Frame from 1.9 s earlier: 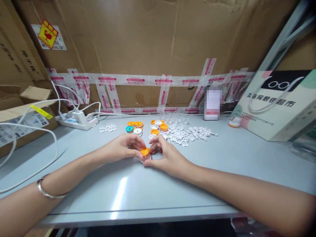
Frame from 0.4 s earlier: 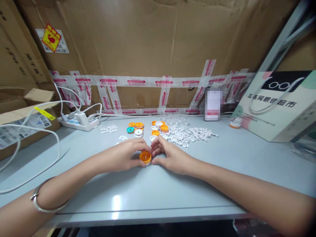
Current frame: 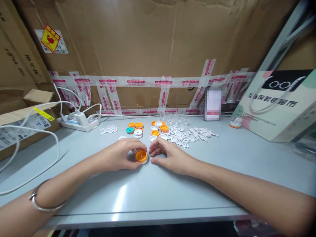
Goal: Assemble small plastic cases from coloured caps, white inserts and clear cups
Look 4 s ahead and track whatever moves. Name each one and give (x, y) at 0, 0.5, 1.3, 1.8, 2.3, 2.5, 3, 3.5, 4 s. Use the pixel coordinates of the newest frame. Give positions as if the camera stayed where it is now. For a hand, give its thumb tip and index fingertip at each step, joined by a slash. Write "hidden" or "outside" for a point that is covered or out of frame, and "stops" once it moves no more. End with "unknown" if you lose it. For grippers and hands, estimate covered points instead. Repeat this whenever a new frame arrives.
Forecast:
orange cap with white base: (141, 157) (145, 147) (148, 146) (146, 153) (148, 157) stops
white insert stem: hidden hidden hidden hidden hidden hidden (192, 123) (152, 133) (138, 111)
left hand: (140, 161)/(147, 155) (146, 153)/(149, 141) (146, 151)/(150, 145) (145, 159)/(152, 152) (148, 164)/(153, 157) (148, 164)/(154, 158) (150, 160)/(153, 146) (148, 143)/(150, 138) (137, 118)/(136, 120)
right hand: (152, 161)/(152, 150) (151, 144)/(146, 147) (153, 143)/(148, 143) (148, 153)/(148, 153) (195, 127)/(193, 125) (191, 132)/(191, 129) (188, 122)/(191, 122) (156, 134)/(158, 133) (180, 116)/(181, 119)

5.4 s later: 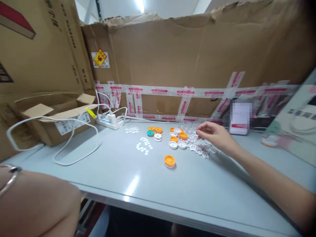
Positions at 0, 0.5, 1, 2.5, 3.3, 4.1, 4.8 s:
white insert stem: hidden hidden (149, 79) (175, 141) (177, 138) (170, 128) (178, 139)
white perforated insert flap: (197, 134) (194, 135) (182, 138) (179, 140) (178, 138) (170, 126) (179, 139)
white perforated insert flap: hidden hidden hidden hidden hidden (194, 145) (188, 140)
right hand: (196, 132)/(199, 132) (194, 134)/(197, 134) (183, 137)/(184, 136) (180, 143)/(176, 134) (182, 138)/(184, 130) (192, 149)/(194, 146) (189, 140)/(188, 139)

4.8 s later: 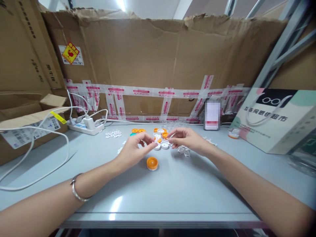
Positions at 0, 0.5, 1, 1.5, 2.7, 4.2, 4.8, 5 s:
white insert stem: (157, 140) (158, 144) (157, 146) (159, 143) (160, 140) (157, 145) (155, 155) (155, 156)
white perforated insert flap: (158, 140) (159, 145) (158, 147) (160, 143) (160, 141) (158, 145) (155, 155) (155, 156)
white perforated insert flap: (168, 140) (160, 144) (159, 146) (161, 141) (161, 140) (159, 144) (156, 155) (155, 156)
left hand: (157, 144)/(154, 145) (155, 147)/(152, 148) (154, 147)/(150, 150) (157, 146)/(154, 145) (156, 142)/(155, 141) (153, 177)/(154, 159) (157, 169)/(154, 160) (157, 167)/(153, 159)
right hand: (168, 140)/(168, 139) (160, 147)/(155, 141) (158, 149)/(155, 144) (160, 145)/(160, 137) (163, 144)/(160, 138) (158, 147)/(158, 143) (154, 157)/(154, 154) (155, 159)/(154, 157)

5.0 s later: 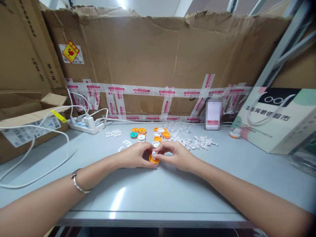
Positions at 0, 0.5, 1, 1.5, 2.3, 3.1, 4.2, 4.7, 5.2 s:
orange cap with white base: (154, 160) (154, 160) (154, 160) (157, 150) (161, 145) (159, 144) (158, 147) (157, 150) (155, 140)
white insert stem: (155, 155) (154, 154) (154, 155) (157, 145) (161, 138) (159, 136) (160, 139) (158, 142) (157, 133)
white perforated insert flap: (155, 155) (154, 154) (154, 154) (157, 144) (161, 137) (159, 136) (159, 138) (157, 141) (157, 133)
white perforated insert flap: (155, 155) (155, 154) (155, 155) (158, 145) (162, 138) (160, 136) (161, 139) (159, 142) (158, 133)
clear plastic cup: hidden hidden (186, 126) (181, 123) (162, 134) (160, 135) (160, 137) (158, 141) (157, 132)
left hand: (157, 166)/(153, 159) (157, 166)/(154, 159) (156, 168)/(155, 157) (160, 156)/(160, 148) (162, 150)/(160, 136) (161, 148)/(158, 135) (155, 153)/(160, 130) (153, 155)/(161, 130) (160, 142)/(155, 129)
right hand: (154, 158)/(153, 156) (156, 156)/(155, 153) (185, 128)/(187, 124) (180, 121)/(182, 118) (165, 134)/(163, 128) (162, 139)/(160, 131) (163, 150)/(161, 130) (164, 153)/(158, 133) (159, 146)/(158, 128)

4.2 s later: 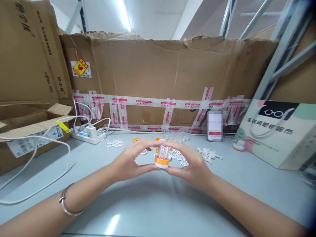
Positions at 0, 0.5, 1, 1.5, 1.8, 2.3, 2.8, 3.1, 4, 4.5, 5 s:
orange cap with white base: (161, 162) (160, 166) (158, 154) (158, 157) (161, 163) (161, 157) (160, 157) (162, 158) (162, 158) (158, 162) (158, 161)
white insert stem: (163, 153) (161, 156) (160, 146) (161, 150) (164, 156) (165, 151) (163, 152) (165, 153) (163, 151) (159, 155) (160, 153)
white perforated insert flap: (162, 152) (160, 156) (160, 146) (162, 150) (165, 155) (165, 151) (164, 152) (165, 153) (162, 150) (159, 154) (159, 152)
white perforated insert flap: (164, 153) (163, 156) (161, 146) (163, 151) (166, 156) (166, 152) (165, 152) (166, 154) (163, 151) (159, 154) (160, 153)
clear plastic cup: (163, 151) (161, 155) (160, 145) (162, 149) (165, 154) (165, 150) (164, 150) (165, 152) (163, 149) (159, 154) (160, 152)
left hand: (158, 168)/(163, 144) (155, 171)/(164, 144) (162, 157)/(157, 142) (165, 161)/(159, 148) (166, 166)/(162, 151) (164, 161)/(160, 148) (165, 161)/(160, 148) (163, 162)/(161, 148) (162, 159)/(159, 146) (166, 167)/(157, 147) (166, 168)/(155, 144)
right hand: (166, 165)/(164, 144) (168, 168)/(161, 148) (162, 160)/(160, 141) (164, 152)/(167, 149) (168, 156)/(170, 153) (167, 154)/(170, 151) (166, 153)/(170, 152) (167, 152)/(172, 152) (165, 162)/(161, 144) (161, 159)/(158, 152) (159, 161)/(157, 148)

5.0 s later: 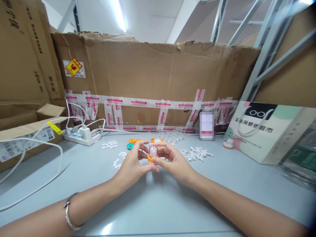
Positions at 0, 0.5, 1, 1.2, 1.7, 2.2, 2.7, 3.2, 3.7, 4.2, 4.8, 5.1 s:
orange cap with white base: (152, 159) hidden hidden hidden (226, 148) stops
white insert stem: (153, 152) (214, 136) (219, 139) (221, 140) (228, 143) stops
white perforated insert flap: (153, 151) (214, 135) hidden hidden hidden hidden hidden hidden hidden hidden hidden hidden
white perforated insert flap: (154, 152) (215, 136) hidden hidden hidden hidden hidden hidden hidden hidden hidden hidden
clear plastic cup: (153, 151) (215, 136) (220, 138) (222, 139) (228, 142) stops
teal round cap: (130, 146) (130, 146) (130, 146) (130, 146) (130, 146) (132, 146) (134, 146) (159, 165) (159, 169) (158, 172) (157, 174) (156, 173)
small white disc with peg: hidden hidden hidden (113, 143) (138, 147) (156, 171) stops
left hand: (159, 167)/(149, 144) (148, 147)/(146, 141) (110, 138)/(110, 137) (112, 143)/(112, 143) (135, 147)/(136, 149) (150, 152)/(151, 153) (131, 149)/(132, 148) (151, 166)/(155, 168) (151, 172)/(156, 173) (150, 173)/(157, 176) (149, 173)/(157, 176) (114, 148)/(117, 149)
right hand: (153, 160)/(151, 148) (212, 137)/(214, 132) unknown

